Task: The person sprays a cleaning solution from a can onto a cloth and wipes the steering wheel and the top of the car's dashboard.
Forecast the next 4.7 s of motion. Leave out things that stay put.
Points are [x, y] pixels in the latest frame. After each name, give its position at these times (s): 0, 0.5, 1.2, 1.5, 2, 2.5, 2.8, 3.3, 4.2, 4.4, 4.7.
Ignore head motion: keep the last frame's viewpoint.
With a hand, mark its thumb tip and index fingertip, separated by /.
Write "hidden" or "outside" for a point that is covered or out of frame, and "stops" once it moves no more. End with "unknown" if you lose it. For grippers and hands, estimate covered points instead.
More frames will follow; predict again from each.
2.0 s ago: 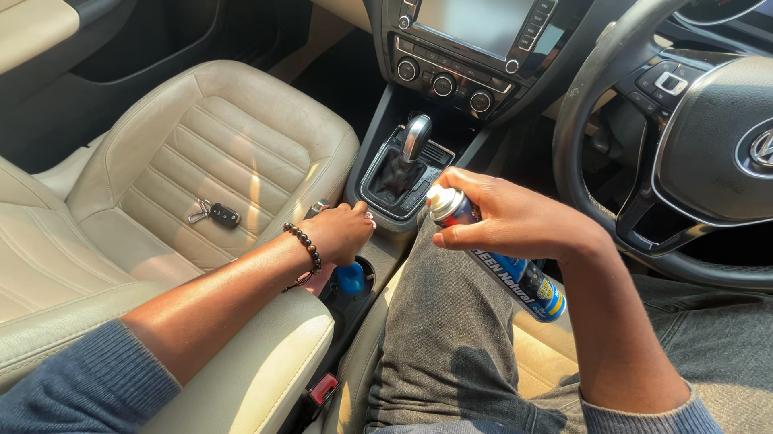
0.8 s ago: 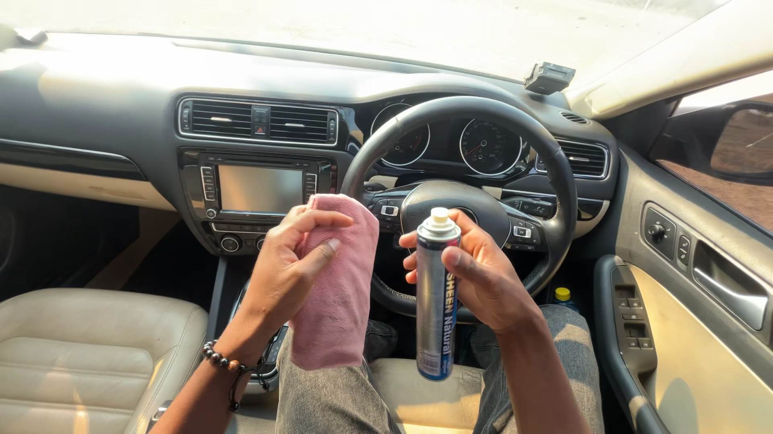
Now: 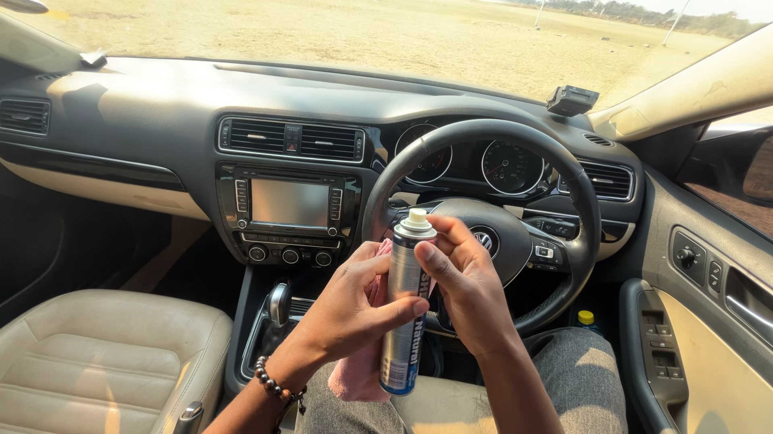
silver and blue aerosol spray can: [406, 305] [468, 304] [493, 271] [473, 253] [450, 251] [462, 253] [468, 260] [475, 269] [470, 276] [477, 278] [479, 273]
pink microfiber cloth: [366, 332] [389, 303] [327, 238] [339, 228] [350, 198] [350, 198] [353, 207] [379, 189] [385, 199] [382, 242] [380, 186]
left hand: [428, 308]/[413, 287] [394, 280]/[389, 222] [304, 204]/[307, 194] [322, 193]/[338, 186] [331, 165]/[358, 168] [331, 165]/[359, 172] [340, 180]/[353, 160] [418, 169]/[426, 123] [403, 174]/[396, 135] [391, 224]/[372, 179] [427, 162]/[431, 111]
right hand: [426, 245]/[415, 222] [487, 253]/[480, 228] [481, 220]/[509, 175] [449, 203]/[468, 166] [428, 203]/[443, 169] [444, 203]/[461, 171] [455, 209]/[474, 175] [467, 215]/[486, 186] [465, 217]/[478, 188] [467, 221]/[482, 189] [476, 215]/[490, 180]

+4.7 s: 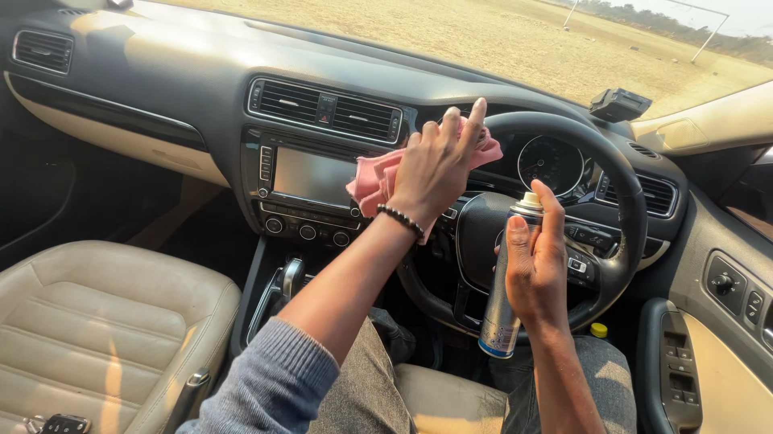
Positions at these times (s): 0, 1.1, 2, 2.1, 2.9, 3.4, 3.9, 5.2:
silver and blue aerosol spray can: [511, 277] [470, 224] [469, 213] [470, 213] [510, 252] [522, 254] [510, 255] [482, 242]
pink microfiber cloth: [411, 175] [379, 182] [388, 182] [386, 182] [377, 236] [393, 180] [384, 207] [392, 218]
left hand: [463, 156]/[475, 103] [366, 141]/[398, 155] [374, 141]/[401, 159] [374, 142]/[404, 155] [405, 202]/[380, 165] [447, 148]/[434, 107] [436, 163]/[415, 130] [409, 165]/[418, 153]
right hand: [516, 218]/[533, 182] [437, 187]/[447, 148] [427, 177]/[433, 144] [429, 181]/[438, 144] [482, 198]/[499, 161] [497, 197]/[518, 159] [485, 203]/[504, 165] [456, 190]/[473, 155]

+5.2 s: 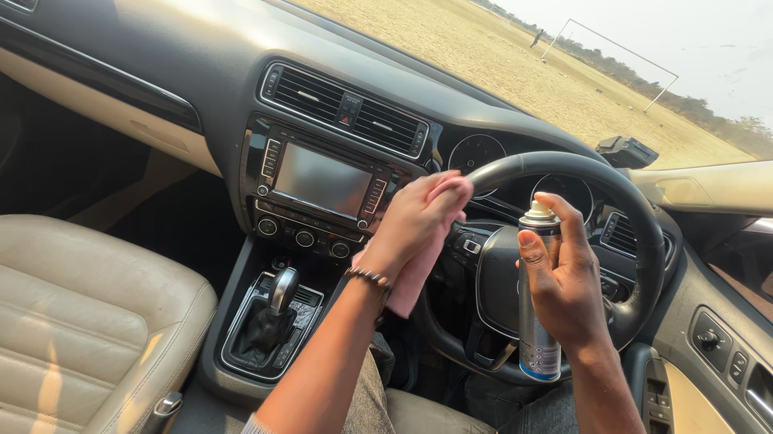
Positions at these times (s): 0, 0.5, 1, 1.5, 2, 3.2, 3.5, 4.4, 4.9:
silver and blue aerosol spray can: [539, 293] [530, 281] [516, 268] [518, 267] [519, 269] [576, 307] [579, 312] [545, 324] [544, 325]
pink microfiber cloth: [425, 245] [416, 263] [420, 239] [422, 226] [423, 226] [428, 197] [430, 248] [414, 247] [410, 248]
left hand: [456, 193]/[460, 179] [427, 207]/[432, 190] [454, 181]/[460, 186] [435, 167]/[450, 171] [435, 169]/[448, 172] [513, 181]/[513, 145] [456, 192]/[457, 185] [457, 185]/[458, 199] [461, 186]/[456, 198]
right hand: [519, 234]/[537, 197] [505, 224]/[523, 187] [485, 214]/[503, 178] [488, 213]/[505, 180] [488, 216]/[503, 184] [579, 243]/[595, 215] [581, 250]/[598, 220] [540, 268]/[558, 234] [539, 268]/[556, 235]

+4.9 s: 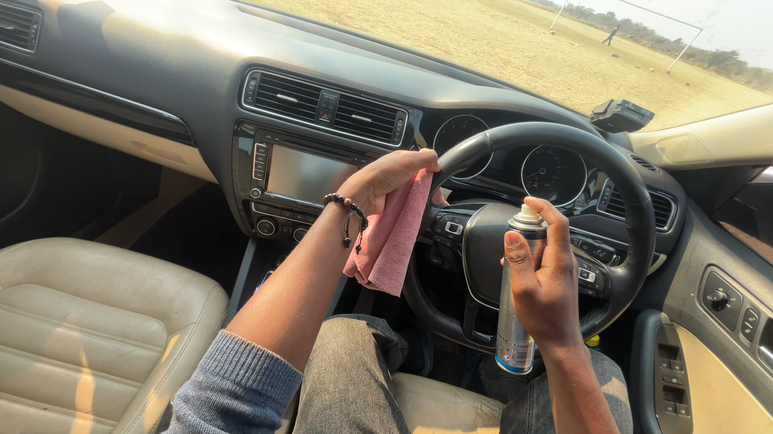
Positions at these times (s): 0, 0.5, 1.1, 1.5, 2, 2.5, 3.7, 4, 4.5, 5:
silver and blue aerosol spray can: [519, 292] [518, 292] [516, 291] [516, 292] [516, 293] [518, 293] [520, 300] [509, 313] [507, 321] [514, 318]
pink microfiber cloth: [393, 231] [393, 231] [392, 231] [392, 232] [393, 232] [404, 228] [408, 255] [409, 301] [402, 246] [405, 226]
left hand: [433, 165]/[435, 178] [434, 165]/[433, 180] [432, 167]/[433, 178] [433, 167]/[434, 179] [435, 169]/[437, 178] [446, 168]/[441, 167] [431, 228]/[401, 199] [419, 285]/[379, 255] [421, 225]/[392, 205] [435, 233]/[407, 207]
right hand: [508, 236]/[526, 202] [508, 237]/[525, 202] [504, 236]/[522, 204] [506, 237]/[522, 205] [507, 238]/[523, 206] [508, 238]/[525, 203] [511, 243]/[528, 210] [496, 258]/[511, 224] [500, 265]/[521, 233] [510, 272]/[514, 235]

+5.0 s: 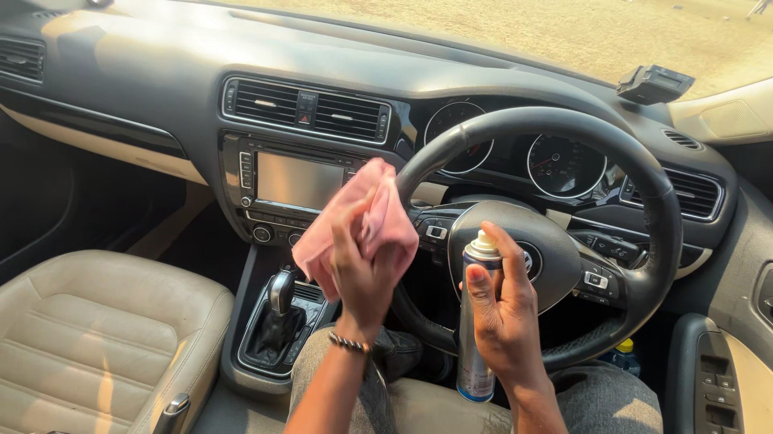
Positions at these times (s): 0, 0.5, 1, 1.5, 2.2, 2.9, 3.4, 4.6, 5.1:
silver and blue aerosol spray can: [478, 319] [496, 322] [449, 319] [436, 309] [443, 324] [450, 340] [495, 344] [531, 367] [545, 366]
pink microfiber cloth: [360, 223] [370, 236] [340, 263] [340, 253] [344, 254] [345, 264] [374, 219] [379, 202] [397, 151]
left hand: [390, 228]/[366, 202] [400, 248]/[369, 210] [312, 260]/[337, 241] [317, 249]/[342, 227] [323, 253]/[343, 226] [331, 264]/[345, 224] [410, 219]/[365, 177] [404, 202]/[381, 155] [425, 158]/[458, 103]
right hand: [470, 268]/[482, 225] [486, 267]/[504, 220] [419, 273]/[433, 230] [405, 263]/[420, 222] [408, 274]/[422, 232] [414, 293]/[425, 250] [473, 281]/[488, 241] [521, 298]/[546, 249] [537, 296]/[566, 248]

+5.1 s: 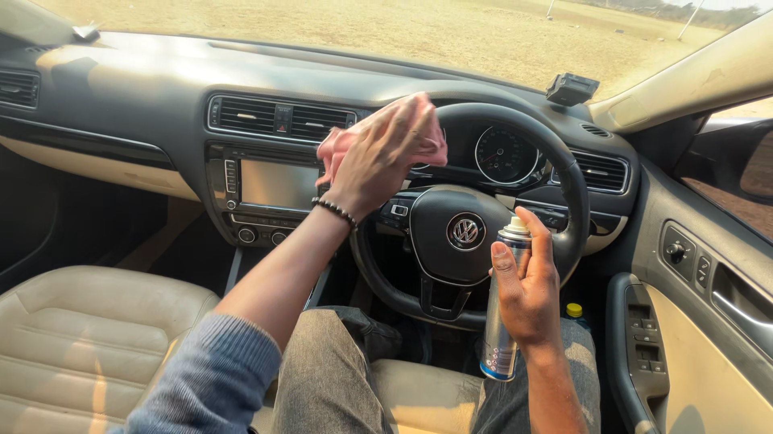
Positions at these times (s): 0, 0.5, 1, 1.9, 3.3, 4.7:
silver and blue aerosol spray can: [505, 301] [510, 305] [514, 309] [540, 308] [536, 328] [578, 364]
pink microfiber cloth: [380, 145] [360, 231] [344, 193] [405, 191] [390, 304] [406, 182]
left hand: [404, 151]/[426, 104] [365, 222]/[347, 197] [383, 208]/[371, 171] [477, 182]/[462, 187] [429, 329]/[427, 296] [486, 175]/[463, 186]
right hand: [495, 246]/[515, 211] [500, 249]/[519, 215] [507, 252]/[527, 220] [538, 250]/[560, 219] [510, 272]/[528, 239] [586, 307]/[621, 285]

